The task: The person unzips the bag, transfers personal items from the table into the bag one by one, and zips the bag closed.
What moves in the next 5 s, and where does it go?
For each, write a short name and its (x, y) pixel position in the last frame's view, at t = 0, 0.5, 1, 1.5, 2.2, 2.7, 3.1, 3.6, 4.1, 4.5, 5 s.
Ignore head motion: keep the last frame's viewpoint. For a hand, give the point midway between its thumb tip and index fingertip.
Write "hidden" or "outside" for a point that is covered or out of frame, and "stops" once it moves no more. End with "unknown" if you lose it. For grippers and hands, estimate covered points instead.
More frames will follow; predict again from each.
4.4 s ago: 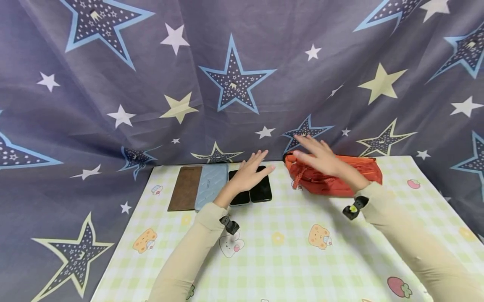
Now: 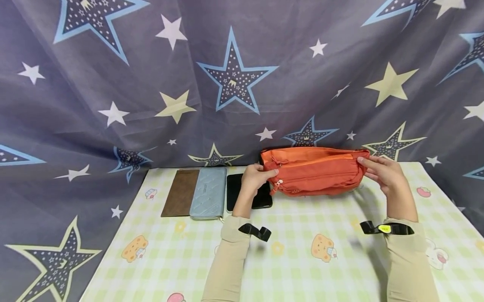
orange zippered waist bag: (315, 171) (314, 175) (313, 180) (313, 181) (315, 176) (316, 178) (317, 177) (323, 180) (321, 181) (313, 179) (309, 173)
right hand: (351, 157) (346, 160) (344, 165) (353, 157) (270, 187) (271, 191) (276, 187) (280, 182) (283, 185) (288, 179) (292, 171)

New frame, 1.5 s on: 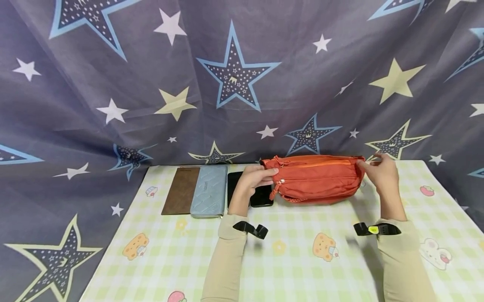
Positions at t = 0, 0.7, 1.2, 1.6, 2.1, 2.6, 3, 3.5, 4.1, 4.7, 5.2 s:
orange zippered waist bag: (315, 180) (317, 175) (318, 177) (319, 176) (325, 179) (323, 180) (314, 178) (311, 172) (307, 171) stops
left hand: (269, 171) (270, 174) (271, 175) (270, 175) (274, 175) (272, 175) (267, 170) (266, 163) stops
right hand: (356, 155) (271, 186) (272, 190) (277, 186) (281, 181) (285, 184) (289, 178) (293, 170) (299, 167) (314, 165) (325, 163)

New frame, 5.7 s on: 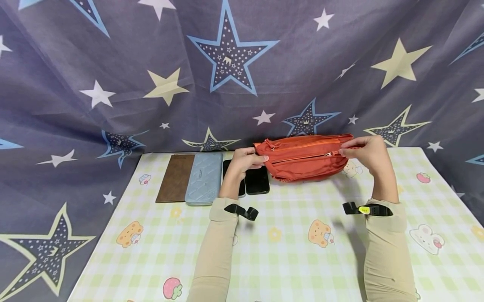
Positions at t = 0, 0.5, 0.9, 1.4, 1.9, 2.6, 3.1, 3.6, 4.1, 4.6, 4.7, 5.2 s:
orange zippered waist bag: (304, 159) (304, 158) (304, 159) (304, 160) (304, 160) (304, 161) (306, 162) (308, 163) (311, 164) (311, 158) (308, 162) (307, 173)
left hand: (259, 156) (259, 156) (259, 157) (259, 158) (260, 159) (260, 160) (262, 165) unknown
right hand: (334, 148) (347, 148) (347, 153) (343, 160) (344, 152) (313, 165) (309, 166) (313, 170) (309, 172) (323, 144) (320, 148) (318, 157)

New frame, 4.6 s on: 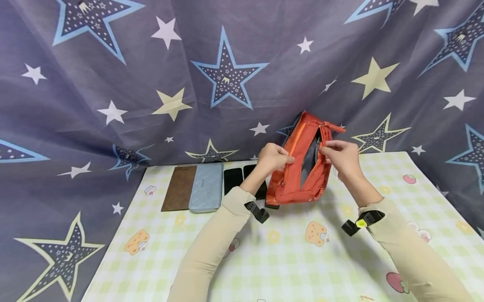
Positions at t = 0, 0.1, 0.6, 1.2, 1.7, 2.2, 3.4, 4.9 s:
orange zippered waist bag: (303, 162) (301, 166) (301, 176) (300, 188) stops
left hand: (286, 160) (286, 162) (288, 167) (276, 181) (275, 187) (276, 192) (210, 147) (249, 171)
right hand: (313, 149) (311, 153) (309, 161) (301, 163) (297, 162) (298, 166) (299, 165) (295, 168)

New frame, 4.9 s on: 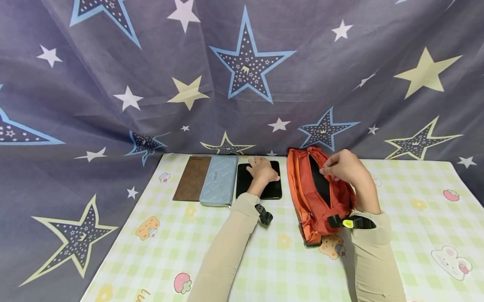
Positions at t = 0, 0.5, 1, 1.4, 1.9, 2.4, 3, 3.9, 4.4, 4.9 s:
black smartphone with dark edges: (272, 185) (272, 185) (275, 184) (273, 178) (274, 176) (275, 174) (273, 167) (307, 185) (310, 185) (311, 184)
left hand: (264, 168) (265, 167) (266, 165) (260, 169) (259, 169) (260, 168) (260, 164) (296, 179) (299, 181) (301, 183)

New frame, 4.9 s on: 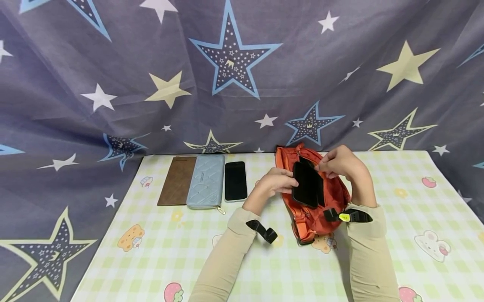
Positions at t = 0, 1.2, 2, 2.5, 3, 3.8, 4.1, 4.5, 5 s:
black smartphone with dark edges: (305, 184) (314, 177) (314, 179) (315, 177) (315, 176) (316, 174) (316, 174) (316, 176) (316, 178)
left hand: (290, 179) (299, 174) (301, 179) (306, 178) (309, 180) (309, 178) (311, 179) (308, 181) (302, 182)

